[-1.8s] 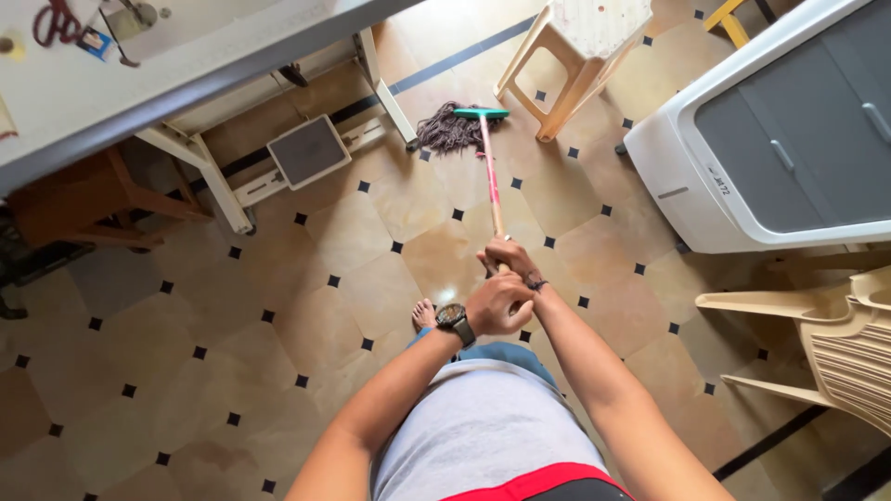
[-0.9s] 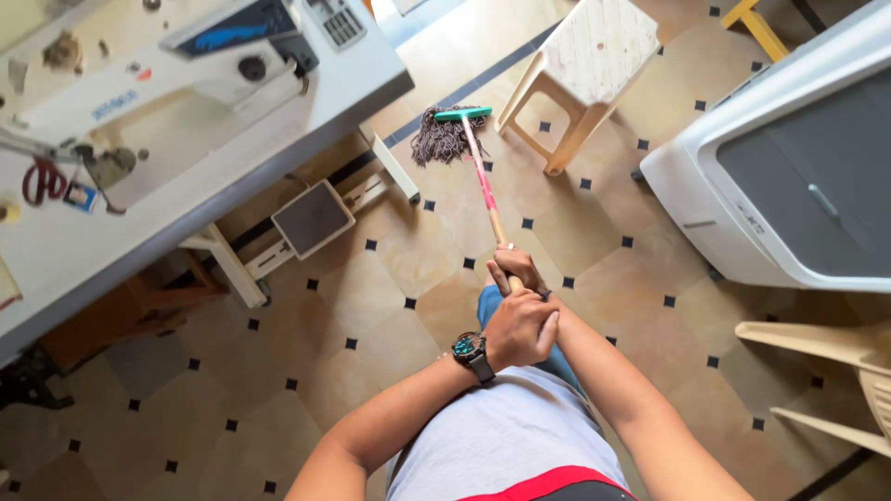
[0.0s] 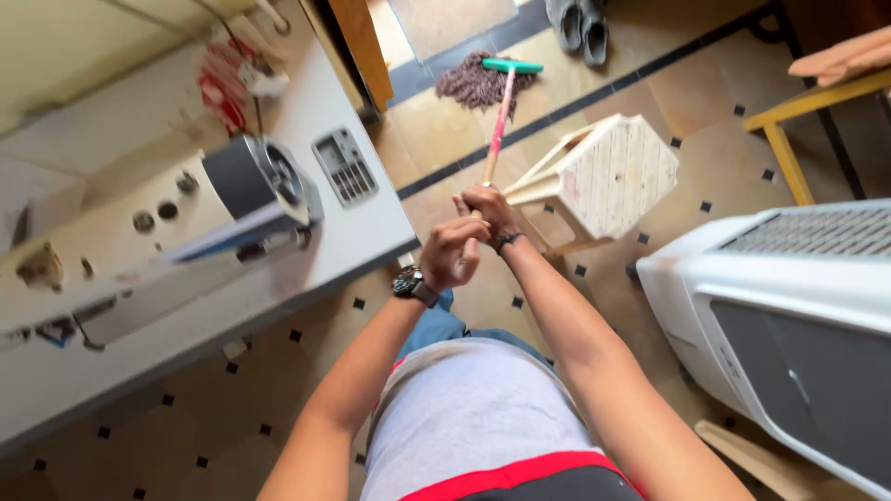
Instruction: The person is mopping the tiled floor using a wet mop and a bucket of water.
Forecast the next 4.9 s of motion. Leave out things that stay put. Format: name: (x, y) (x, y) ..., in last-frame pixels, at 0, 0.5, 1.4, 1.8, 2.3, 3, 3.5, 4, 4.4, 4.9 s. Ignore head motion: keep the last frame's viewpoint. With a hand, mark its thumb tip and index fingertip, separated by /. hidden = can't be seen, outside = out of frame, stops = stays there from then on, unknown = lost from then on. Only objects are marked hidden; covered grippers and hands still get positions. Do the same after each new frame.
string mop with green head and pink handle: (497, 139) (505, 65) (599, 27) (698, 60) (613, 104) (473, 259) (481, 271) (542, 246) (601, 346) (581, 323)
left hand: (471, 245)/(484, 240) (537, 183)/(538, 192) (707, 148)/(673, 163) (727, 156)/(720, 166) (644, 185)/(632, 202) (517, 371)/(481, 383) (508, 432)/(482, 430) (663, 396)/(643, 405) (767, 487)/(723, 491) (698, 462)/(643, 458)
right hand: (457, 201)/(474, 210) (486, 143)/(506, 153) (586, 110)/(594, 131) (647, 117)/(657, 142) (566, 160)/(580, 167) (441, 288)/(453, 285) (448, 322)/(471, 328) (551, 294)/(552, 297) (580, 362)/(588, 354) (525, 350)/(544, 353)

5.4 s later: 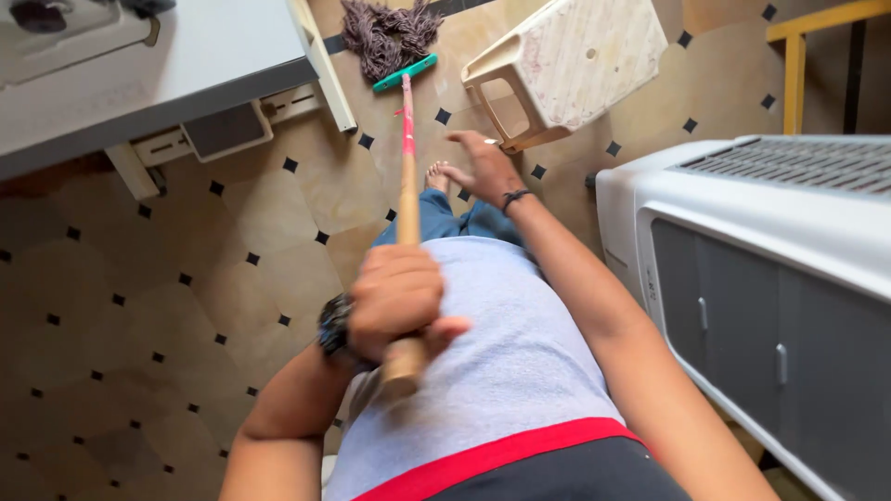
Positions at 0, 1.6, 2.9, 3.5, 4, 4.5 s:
string mop with green head and pink handle: (408, 143) (427, 200) (401, 477) outside outside outside
cream plastic stool: (574, 67) (559, 78) (312, 196) (245, 227) (217, 250) (217, 250)
left hand: (473, 327)/(415, 320) (489, 421)/(482, 448) outside unknown
right hand: (447, 170)/(451, 139) (530, 104)/(548, 93) (291, 229)/(302, 208) (177, 287)/(195, 268) (292, 409)/(281, 414) (318, 424)/(302, 441)

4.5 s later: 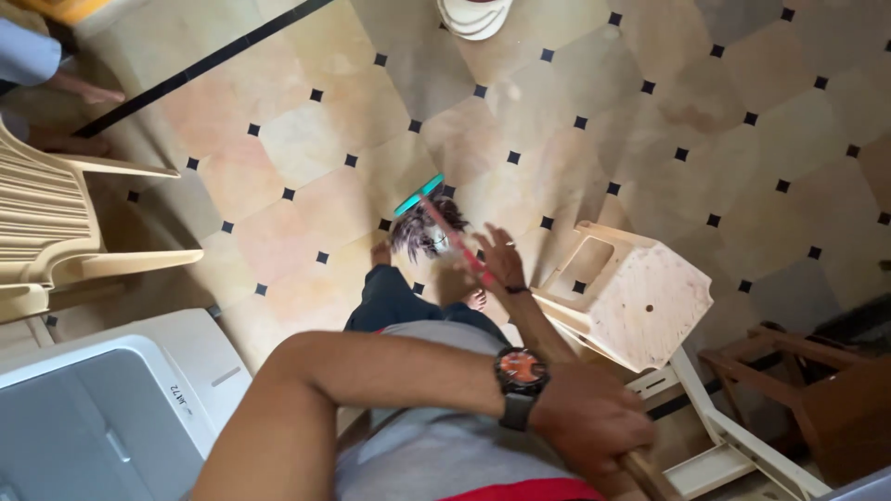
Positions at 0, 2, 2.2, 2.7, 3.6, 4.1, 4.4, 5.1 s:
string mop with green head and pink handle: (471, 257) outside outside outside outside outside outside outside
left hand: (619, 485)/(624, 449) outside outside outside outside outside outside outside
right hand: (458, 268)/(475, 235) outside outside outside outside outside outside outside

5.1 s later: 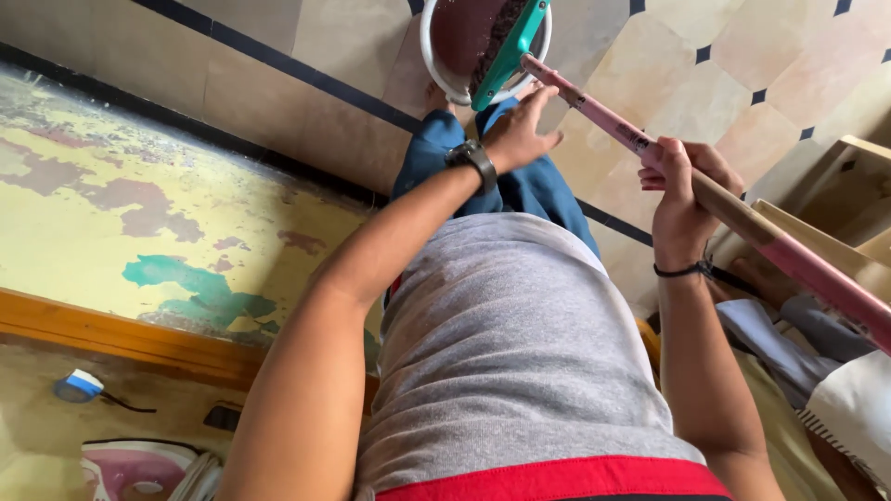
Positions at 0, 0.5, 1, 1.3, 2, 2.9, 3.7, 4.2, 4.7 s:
string mop with green head and pink handle: (640, 143) (617, 159) (605, 232) (611, 225) (639, 245) (613, 239) (600, 232) (607, 230) (611, 206)
left hand: (555, 134)/(553, 81) (478, 108)/(486, 103) (542, 181)/(573, 170) (556, 180)/(571, 176) (590, 204)/(594, 200) (565, 201)/(568, 193) (542, 187)/(548, 187) (540, 182)/(549, 177) (531, 175)/(533, 168)
right hand: (669, 138)/(653, 144) (585, 119)/(581, 122) (571, 227)/(569, 209) (586, 212)/(595, 204) (619, 241)/(619, 230) (576, 244)/(579, 220) (568, 236)/(570, 213) (576, 228)/(578, 209) (580, 203)/(578, 190)

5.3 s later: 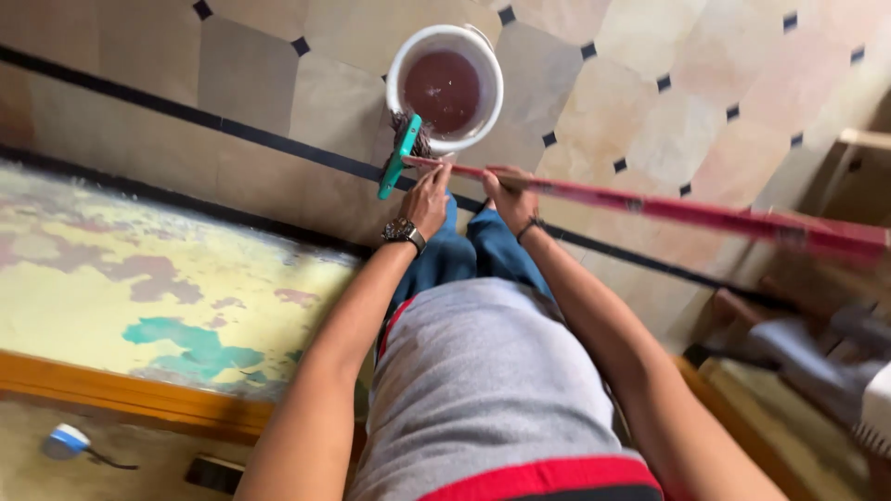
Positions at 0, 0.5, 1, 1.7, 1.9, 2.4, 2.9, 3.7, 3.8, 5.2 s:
string mop with green head and pink handle: (536, 185) (559, 216) (677, 263) (728, 226) (740, 257) (787, 225) outside outside outside outside
left hand: (445, 197)/(448, 166) (463, 214)/(474, 191) (562, 227)/(579, 211) (772, 422)/outside (763, 485)/(823, 460) (866, 499)/(852, 452) outside outside outside outside
right hand: (486, 175)/(485, 171) (521, 197)/(513, 203) (670, 236)/(658, 230) (744, 198)/(738, 185) (696, 213)/(694, 206) (708, 178)/(711, 169) (785, 72)/(805, 64) outside outside outside

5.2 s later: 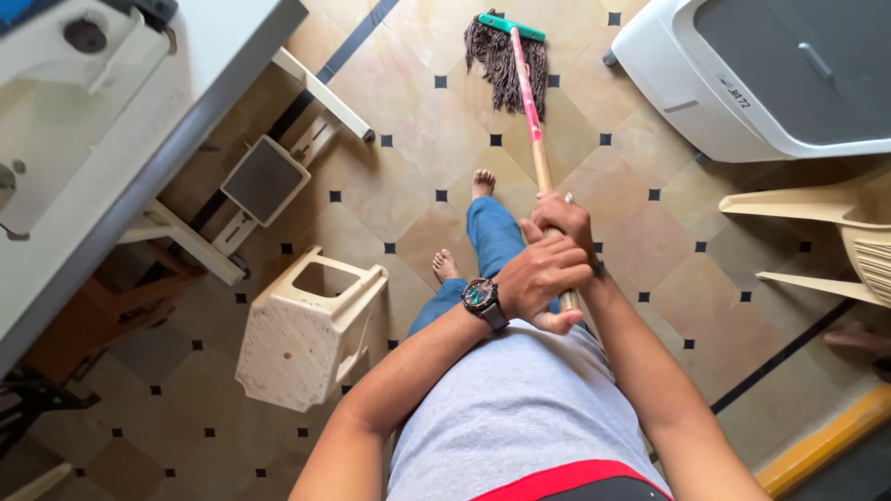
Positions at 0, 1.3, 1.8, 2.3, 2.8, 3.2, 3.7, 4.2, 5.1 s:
string mop with green head and pink handle: (533, 125) outside outside outside outside outside outside outside hidden
left hand: (581, 319)/(570, 282) outside outside outside outside outside outside outside outside
right hand: (521, 219)/(539, 226) outside outside outside outside outside outside outside outside

